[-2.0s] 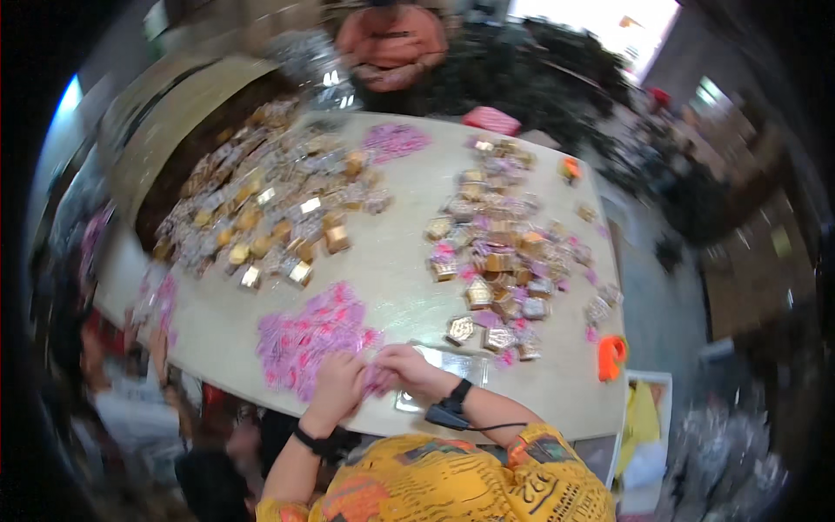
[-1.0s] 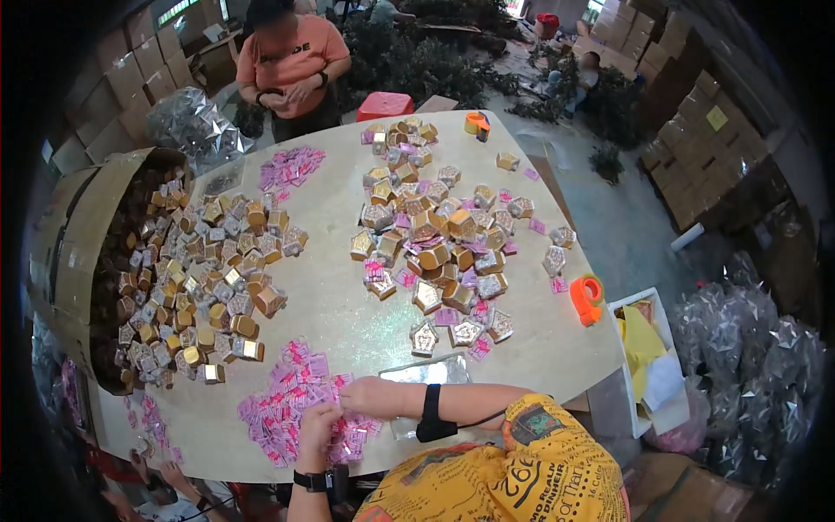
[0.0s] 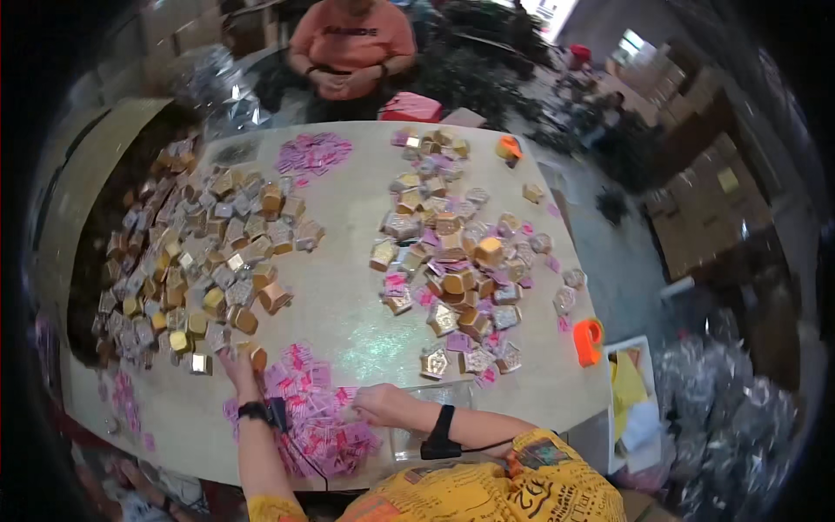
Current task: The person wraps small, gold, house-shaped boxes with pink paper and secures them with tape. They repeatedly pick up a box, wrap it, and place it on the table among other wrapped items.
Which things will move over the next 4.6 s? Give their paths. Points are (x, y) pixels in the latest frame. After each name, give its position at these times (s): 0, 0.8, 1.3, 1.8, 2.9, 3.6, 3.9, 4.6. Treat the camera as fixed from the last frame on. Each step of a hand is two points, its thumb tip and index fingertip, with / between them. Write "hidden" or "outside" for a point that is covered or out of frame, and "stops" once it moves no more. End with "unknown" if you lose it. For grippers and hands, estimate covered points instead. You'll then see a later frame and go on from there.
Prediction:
gold house-shaped box: (252, 355) (353, 393) (359, 407) (366, 411) (412, 309) hidden hidden hidden
pink paper tag: (352, 410) hidden hidden hidden (425, 307) hidden hidden hidden
pink paper tag: hidden hidden hidden hidden hidden hidden (342, 395) (346, 412)
left hand: (244, 344)/(225, 336) (360, 409)/(341, 377) (359, 421)/(354, 392) (356, 424)/(361, 394) (361, 421)/(353, 398) (359, 408)/(354, 399) (353, 404)/(335, 392) (361, 417)/(350, 407)
right hand: (363, 413)/(363, 409) (395, 401)/(392, 396) (391, 407)/(388, 404) (391, 407)/(392, 403) (420, 325)/(420, 323) (392, 425)/(392, 420) (398, 423)/(397, 419) (417, 413)/(421, 410)

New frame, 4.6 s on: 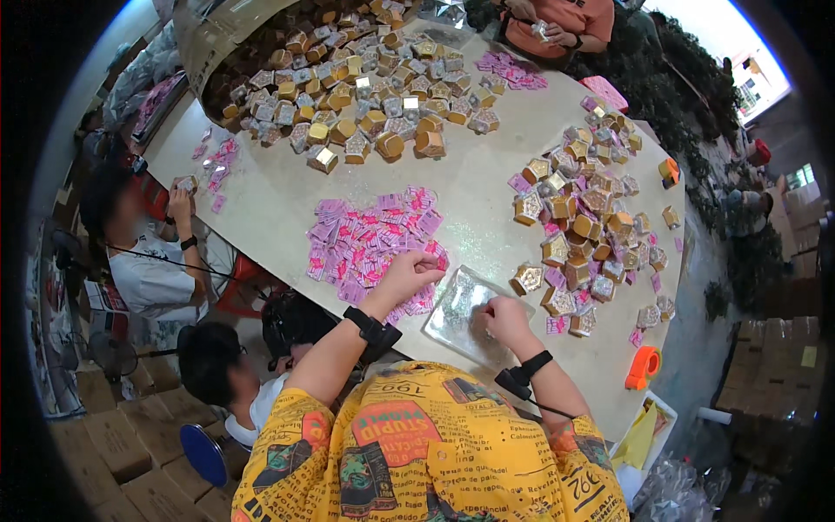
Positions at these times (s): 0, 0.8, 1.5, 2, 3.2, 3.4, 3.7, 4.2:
gold house-shaped box: (429, 145) (429, 145) (429, 145) (429, 145) (429, 145) (429, 145) (427, 146) (464, 182)
pink paper tag: (432, 265) (452, 284) (468, 277) (467, 278) (472, 261) (475, 245) (485, 240) (509, 212)
left hand: (442, 276)/(437, 265) (452, 297)/(452, 282) (466, 268)/(463, 269) (459, 278)/(461, 271) (467, 265)/(464, 261) (466, 255)/(463, 258) (453, 174)/(452, 162) (460, 200)/(456, 179)
right hand: (484, 312)/(488, 313) (479, 293)/(481, 297) (479, 274)/(474, 269) (471, 275)/(471, 277) (473, 265)/(471, 268) (474, 259)/(473, 254) (483, 251)/(483, 245) (512, 221)/(511, 219)

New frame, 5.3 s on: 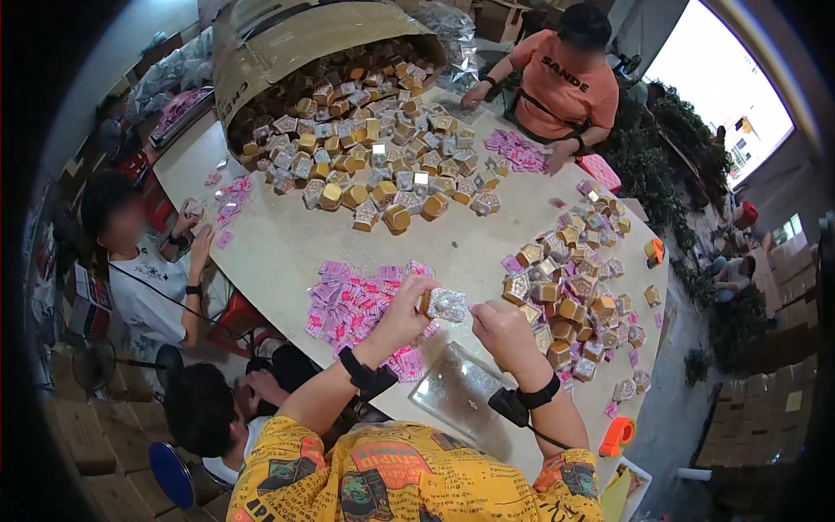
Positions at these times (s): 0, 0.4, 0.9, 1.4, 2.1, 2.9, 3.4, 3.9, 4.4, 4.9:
gold house-shaped box: (445, 305) (448, 308) (449, 316) (448, 320) (444, 323) (439, 331) (436, 333) (447, 351) hidden hidden
pink paper tag: hidden hidden hidden hidden hidden hidden (458, 348) (477, 360) hidden hidden
left hand: (426, 312)/(438, 289) (421, 315)/(439, 290) (420, 323)/(439, 299) (424, 328)/(439, 302) (434, 335)/(439, 307) (429, 338)/(435, 312) (428, 345)/(432, 316) (432, 363)/(431, 333) (416, 336)/(410, 319) (421, 304)/(418, 301)
right hand: (476, 319)/(482, 321) (474, 319)/(477, 317) (476, 325)/(474, 328) (474, 325)/(475, 331) (469, 331)/(469, 331) (464, 337)/(466, 339) (459, 341)/(462, 345) (468, 347)/(471, 351) (459, 393)/(462, 381) (452, 387)/(453, 384)

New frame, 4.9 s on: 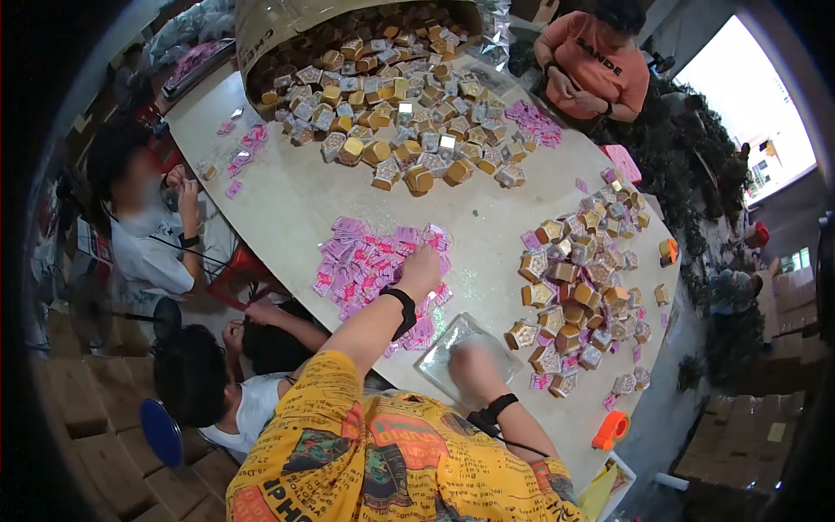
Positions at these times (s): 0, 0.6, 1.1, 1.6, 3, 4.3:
pink paper tag: hidden (422, 278) (455, 308) (485, 324) (473, 322) hidden
left hand: (434, 270)/(432, 267) (429, 277)/(427, 278) (457, 309)/(459, 307) (481, 317)/(483, 317) (468, 328)/(466, 319) (434, 189)/(416, 172)
right hand: (458, 359)/(459, 356) (457, 357)/(457, 353) (486, 344)/(483, 346) (492, 322)/(487, 321) (477, 314)/(475, 321) (473, 298)/(473, 295)

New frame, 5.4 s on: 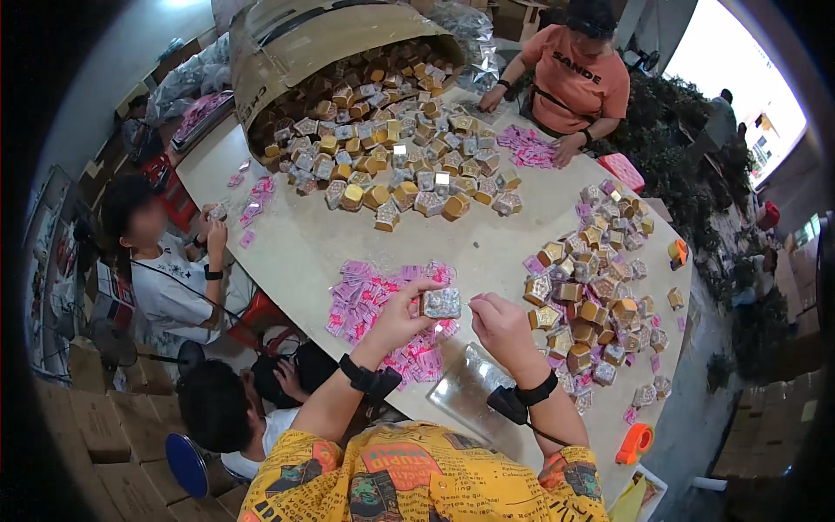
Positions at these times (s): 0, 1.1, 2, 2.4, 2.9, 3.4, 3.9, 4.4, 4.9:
gold house-shaped box: (441, 303) (451, 309) (452, 319) (452, 332) (469, 348) hidden hidden hidden hidden
pink paper tag: hidden hidden hidden (472, 355) (498, 358) hidden hidden hidden hidden
left hand: (439, 319)/(443, 285) (442, 324)/(452, 294) (441, 331)/(453, 303) (444, 344)/(456, 318) (456, 361)/(466, 329) (423, 298)/(427, 286) (419, 292)/(421, 288) (410, 295)/(405, 297) (434, 290)/(438, 272)
right hand: (475, 314)/(474, 309) (486, 322)/(485, 316) (481, 327)/(480, 324) (474, 339)/(475, 339) (496, 342)/(501, 342) (488, 392)/(491, 378) (469, 388)/(470, 385) (479, 384)/(480, 381) (483, 384)/(483, 382)

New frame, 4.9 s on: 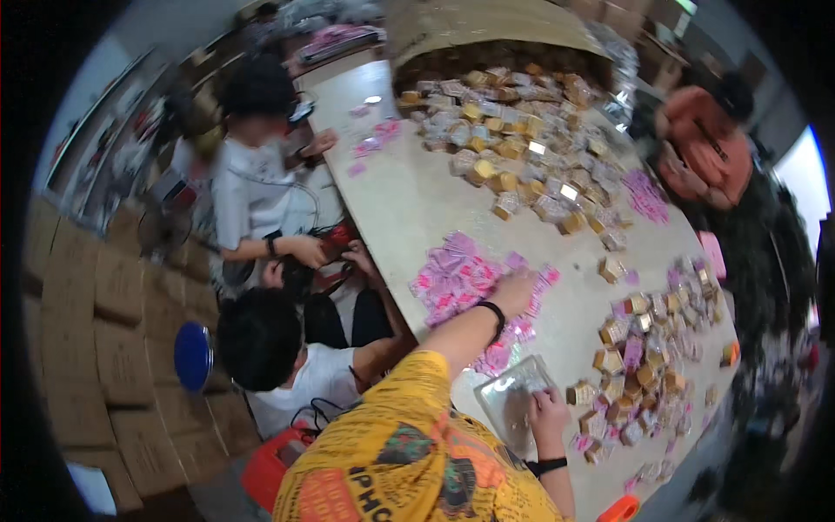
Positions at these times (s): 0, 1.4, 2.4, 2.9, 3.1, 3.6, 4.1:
pink paper tag: hidden (534, 365) (531, 371) (537, 384) (543, 388) (550, 400) hidden
left hand: (522, 291)/(532, 276) (543, 357)/(543, 359) (537, 362)/(536, 369) (543, 378)/(547, 380) (542, 389)/(546, 386) (539, 392)/(537, 388) (532, 397)/(534, 393)
right hand: (533, 398)/(533, 396) (530, 374)/(531, 370) (553, 363)/(553, 360) (555, 377)/(555, 373) (556, 383)/(557, 379) (555, 391)/(558, 379) (547, 388)/(545, 380)

